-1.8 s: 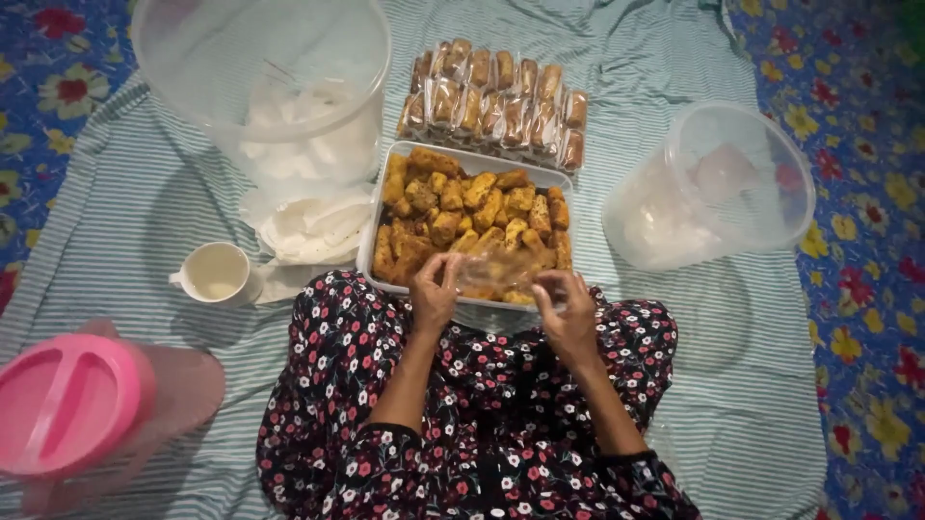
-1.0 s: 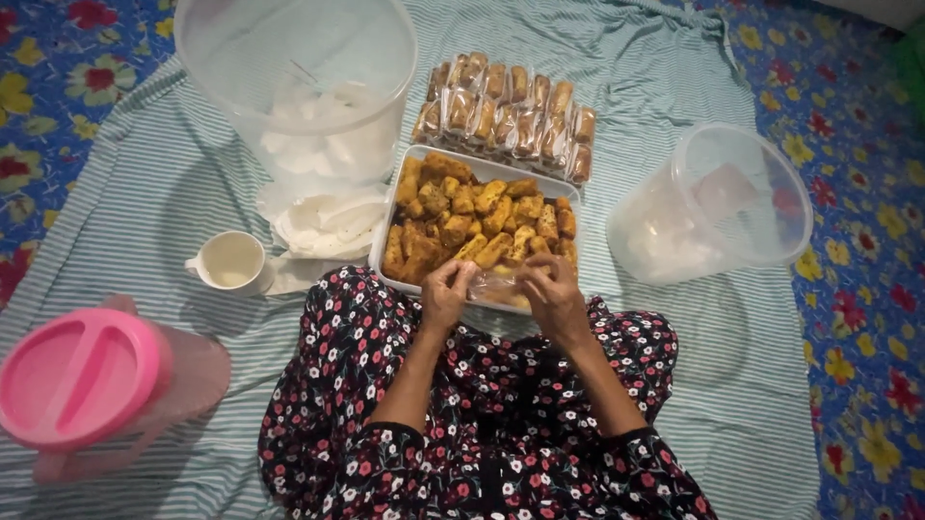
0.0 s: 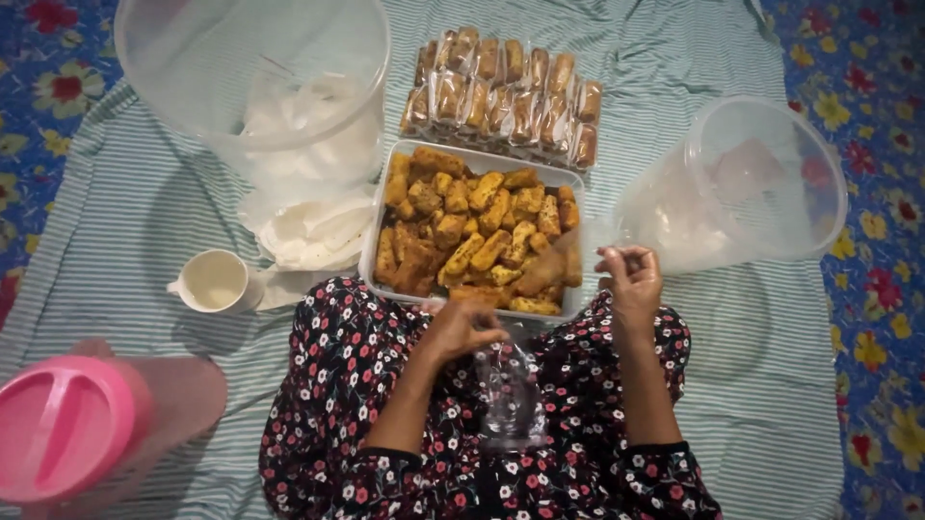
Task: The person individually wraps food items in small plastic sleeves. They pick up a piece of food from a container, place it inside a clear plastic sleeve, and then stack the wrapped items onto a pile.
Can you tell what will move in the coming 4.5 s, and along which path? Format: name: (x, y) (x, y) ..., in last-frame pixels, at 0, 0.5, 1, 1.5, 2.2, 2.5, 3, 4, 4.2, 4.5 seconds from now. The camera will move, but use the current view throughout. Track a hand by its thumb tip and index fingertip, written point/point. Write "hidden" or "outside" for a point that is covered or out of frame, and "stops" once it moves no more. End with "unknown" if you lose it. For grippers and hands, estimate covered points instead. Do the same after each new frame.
clear plastic sleeve: (561, 257) (523, 266) (521, 271) (529, 281) (533, 292) (530, 289) (523, 286) (496, 312) stops
left hand: (500, 340)/(496, 334) (485, 288)/(485, 287) (483, 286)/(483, 287) (487, 295)/(487, 300) (498, 309)/(494, 310) (487, 298)/(485, 301) (480, 286)/(481, 292) (490, 291)/(489, 291) (484, 285)/(483, 286) (486, 285)/(484, 285)
right hand: (609, 249)/(621, 251) (551, 270)/(565, 260) (569, 274)/(565, 273) (575, 283)/(572, 284) (560, 299)/(575, 296) (562, 300)/(580, 291) (560, 291)/(570, 280) (509, 321)/(510, 301) (525, 295)/(525, 290) (522, 300)/(521, 292)

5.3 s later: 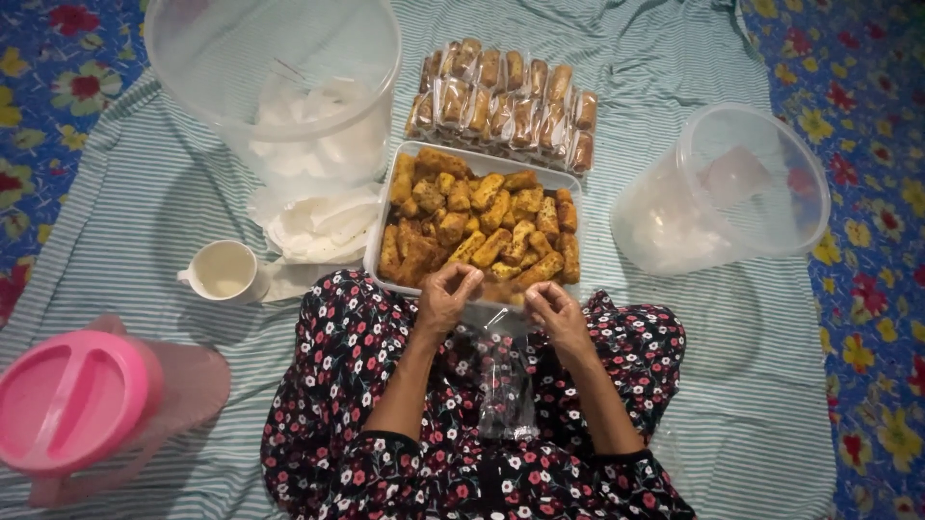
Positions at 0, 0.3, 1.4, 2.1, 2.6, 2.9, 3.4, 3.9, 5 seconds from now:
clear plastic sleeve: (502, 303) (524, 282) (529, 264) (512, 276) (537, 287) (540, 286) (541, 288) (540, 289) (529, 286)
white paper liner: hidden hidden hidden hidden hidden (340, 226) (442, 232) (480, 275) (486, 269)
left hand: (481, 271)/(483, 275) (497, 297)/(488, 269) (537, 261)/(525, 217) (450, 220)/(440, 208) (344, 226)/(340, 211) (345, 212)/(342, 218) (423, 232)/(421, 215) (470, 263)/(464, 264) (464, 251)/(488, 257)
right hand: (528, 292)/(526, 292) (554, 282)/(554, 281) (545, 236)/(530, 227) (574, 239)/(499, 221) (574, 264)/(532, 258) (575, 265)/(534, 262) (568, 286)/(537, 278) (531, 300)/(529, 285) (495, 270)/(507, 250)

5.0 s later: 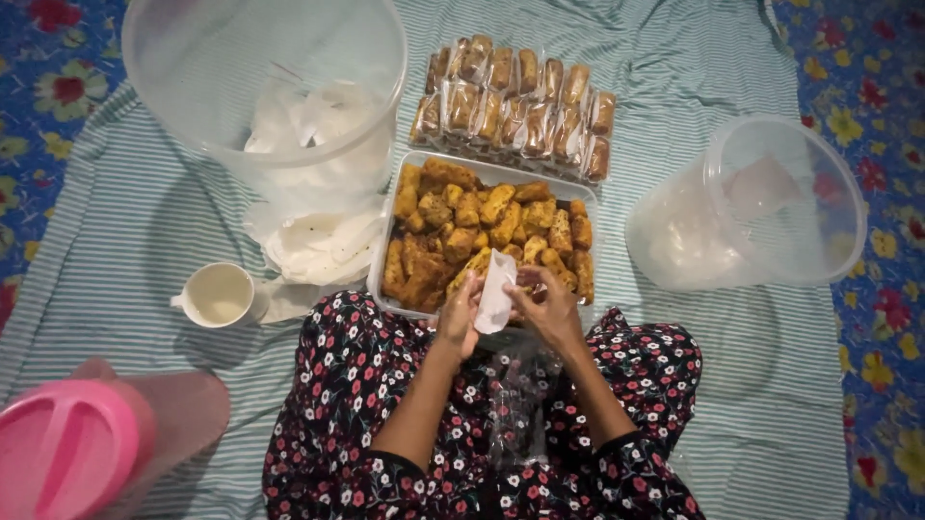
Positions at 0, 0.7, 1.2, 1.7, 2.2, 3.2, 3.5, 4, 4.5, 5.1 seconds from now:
white paper liner: (496, 292) (466, 269) (455, 264) (455, 259) (454, 257) (454, 258) (454, 258) (457, 258) (454, 248) (449, 254)
golden fried food piece: hidden hidden hidden hidden hidden hidden (496, 217) (470, 248) (465, 250) (459, 257)
left hand: (473, 271)/(497, 276) (432, 251)/(466, 252) (420, 248)/(455, 249) (419, 243)/(453, 245) (420, 242)/(453, 245) (420, 243)/(452, 246) (423, 243)/(452, 243) (426, 246)/(446, 241) (445, 255)/(461, 255) (437, 262)/(452, 258)
right hand: (506, 295)/(519, 273) (551, 224)/(554, 210) (517, 207)/(500, 196) (511, 220)/(490, 205) (508, 217)/(488, 207) (509, 214)/(495, 195) (505, 234)/(497, 216) (473, 267)/(485, 252) (453, 278)/(474, 268) (454, 277)/(474, 261)

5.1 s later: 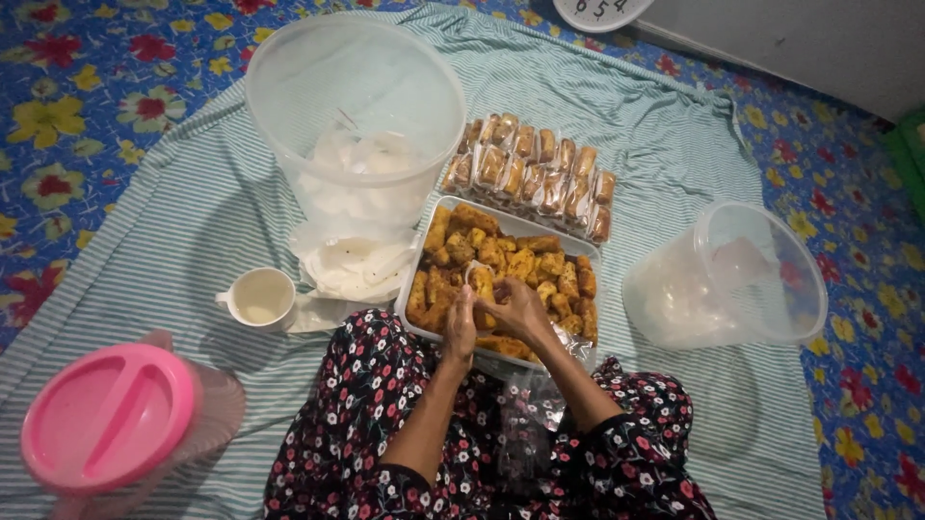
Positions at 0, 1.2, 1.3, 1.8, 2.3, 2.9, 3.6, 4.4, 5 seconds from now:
clear plastic sleeve: (569, 348) (569, 348) (569, 348) (569, 348) (569, 348) (560, 346) (568, 325) (569, 317) (559, 314)
white paper liner: (474, 282) (528, 319) (528, 318) (517, 311) (496, 296) (499, 305) (496, 306) stops
golden fried food piece: (483, 286) (511, 331) (509, 325) (504, 323) (482, 308) stops
left hand: (466, 286)/(473, 288) (516, 307)/(517, 314) (523, 338)/(514, 308) (504, 341)/(503, 308) (490, 319)/(483, 291) (502, 332)/(489, 310) (503, 341)/(483, 310) (554, 352)/(551, 327) (530, 329)/(528, 344)
right hand: (477, 302)/(494, 292) (519, 338)/(518, 303) (527, 334)/(526, 301) (529, 321)/(531, 290) (565, 308)/(565, 298) (574, 367)/(591, 352) (582, 353)/(593, 331) (599, 321)/(607, 312) (567, 329)/(576, 321)

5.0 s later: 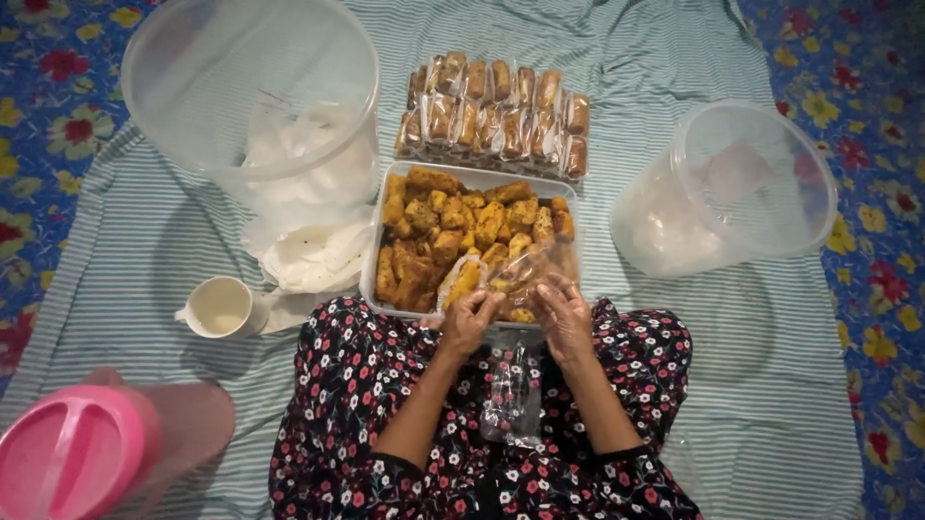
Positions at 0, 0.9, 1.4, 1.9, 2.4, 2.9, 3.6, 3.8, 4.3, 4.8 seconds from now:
clear plastic sleeve: (532, 272) (524, 271) (525, 277) (522, 275) (540, 305) (569, 285) (551, 279) stops
left hand: (500, 295)/(500, 310) (501, 296)/(484, 266) (493, 282)/(497, 294) (497, 290)/(498, 291) (506, 313)/(522, 303) (509, 310)/(528, 309) (509, 310)/(525, 289) (502, 307)/(524, 288) (518, 308)/(522, 298) (516, 317)/(521, 306)
right hand: (540, 288)/(551, 276) (533, 288)/(544, 279) (530, 295)/(537, 286) (526, 306)/(527, 299) (531, 288)/(530, 277) (569, 278)/(547, 265) (555, 269)/(533, 254) (550, 271)/(530, 260) (548, 270)/(521, 262) (553, 271)/(521, 268)

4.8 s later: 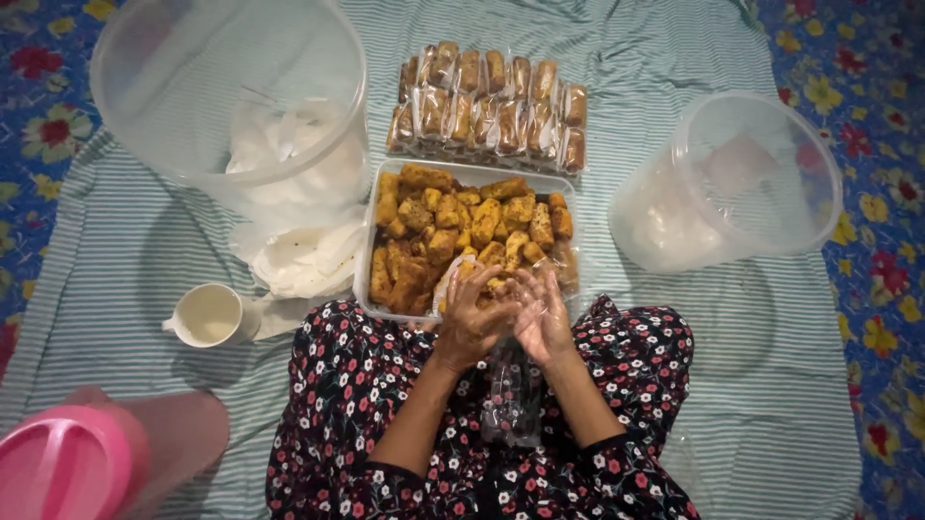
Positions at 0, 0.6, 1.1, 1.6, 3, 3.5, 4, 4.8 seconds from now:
clear plastic sleeve: (545, 285) (571, 291) (577, 289) (580, 286) (588, 292) (606, 305) (598, 304) (594, 296)
white paper liner: (449, 279) (463, 280) (465, 274) (463, 269) (543, 329) (559, 327) stops
golden fried food piece: (461, 272) (461, 283) (462, 278) (461, 278) (531, 332) (546, 325) (551, 317) (549, 327)
left hand: (514, 320)/(520, 309) (474, 291)/(451, 263) (478, 299)/(445, 263) (469, 296)/(452, 279) (536, 359)/(530, 334) (551, 356)/(544, 329) (567, 349)/(558, 330) (553, 363)/(548, 338)
right hand: (552, 272)/(519, 269) (580, 278)/(544, 273) (587, 282)/(553, 275) (589, 277)/(554, 269) (598, 290)/(556, 274) (650, 315)/(567, 279) (571, 303)/(558, 284) (577, 291)/(564, 279)

